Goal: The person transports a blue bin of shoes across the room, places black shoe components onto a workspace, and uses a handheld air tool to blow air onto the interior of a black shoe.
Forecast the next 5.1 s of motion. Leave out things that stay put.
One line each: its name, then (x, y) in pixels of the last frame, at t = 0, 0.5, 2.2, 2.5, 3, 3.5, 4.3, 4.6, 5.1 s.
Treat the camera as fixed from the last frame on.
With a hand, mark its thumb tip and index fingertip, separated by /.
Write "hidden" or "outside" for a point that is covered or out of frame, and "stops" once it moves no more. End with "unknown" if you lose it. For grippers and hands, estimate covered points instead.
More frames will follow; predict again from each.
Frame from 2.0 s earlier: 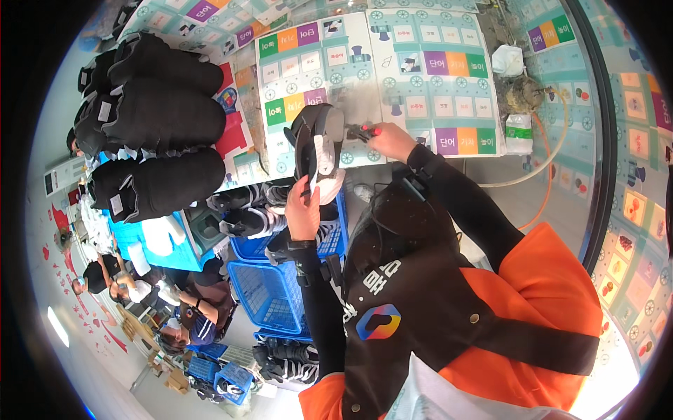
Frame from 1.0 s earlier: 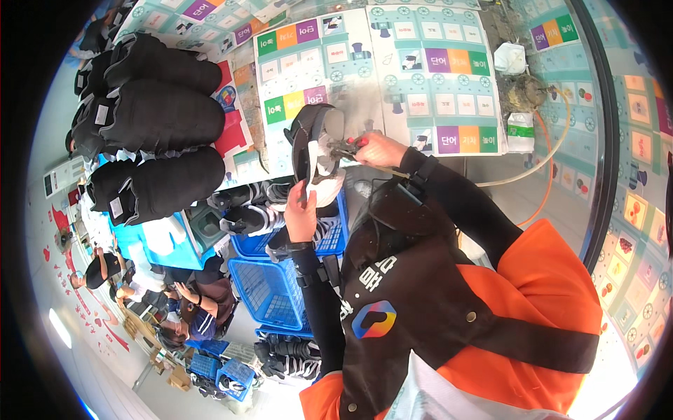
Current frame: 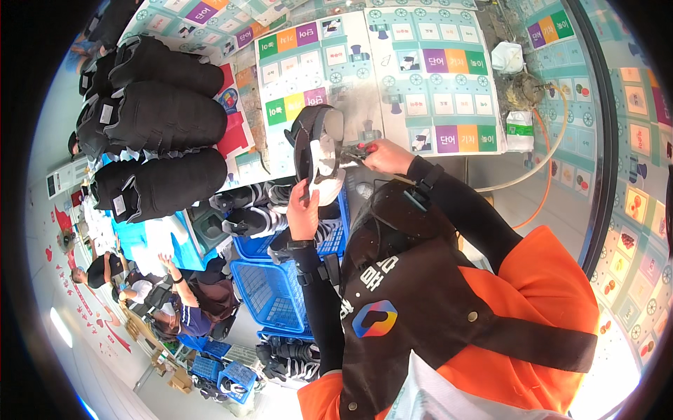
black shoe upper: (318, 151) (318, 151) (274, 95) (276, 147) (316, 102) (311, 103) (306, 98) (314, 63) (319, 62)
air blow gun with red trigger: (360, 152) (363, 153) (401, 76) (403, 76) (382, 92) (373, 100) (376, 92) (389, 82) (387, 85)
left hand: (316, 191)/(306, 180) (316, 190)/(307, 180) (246, 124)/(224, 113) (245, 135)/(239, 134) (339, 81)/(331, 79) (339, 84)/(329, 82) (323, 75)/(321, 73) (351, 63)/(346, 56) (358, 60)/(349, 55)
right hand: (369, 167)/(373, 168) (373, 169)/(375, 170) (419, 95)/(403, 91) (416, 93)/(402, 89) (392, 102)/(384, 99) (381, 106)/(381, 106) (387, 108)/(384, 110) (397, 89)/(394, 86) (398, 95)/(394, 94)

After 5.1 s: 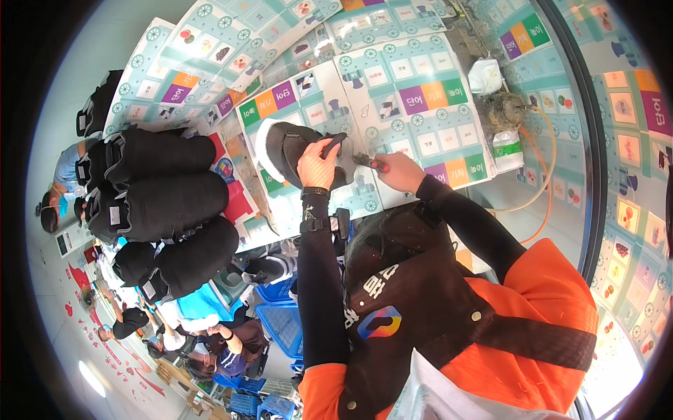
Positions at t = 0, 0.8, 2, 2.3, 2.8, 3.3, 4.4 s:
black shoe upper: (303, 155) (300, 164) (302, 162) (303, 165) (305, 174) (304, 183) (306, 187)
air blow gun with red trigger: (370, 163) (368, 173) (372, 160) (372, 163) (371, 166) (365, 175) (362, 182)
left hand: (338, 146)/(330, 141) (333, 156)/(327, 147) (331, 166)/(323, 155) (331, 173)/(323, 163) (334, 189)/(326, 177) (332, 203)/(323, 191) (336, 210)/(326, 197)
right hand: (382, 172)/(379, 169) (378, 179)/(376, 175) (381, 169)/(380, 166) (378, 171)/(378, 170) (379, 176)/(378, 174) (376, 183)/(376, 182) (374, 190)/(379, 190)

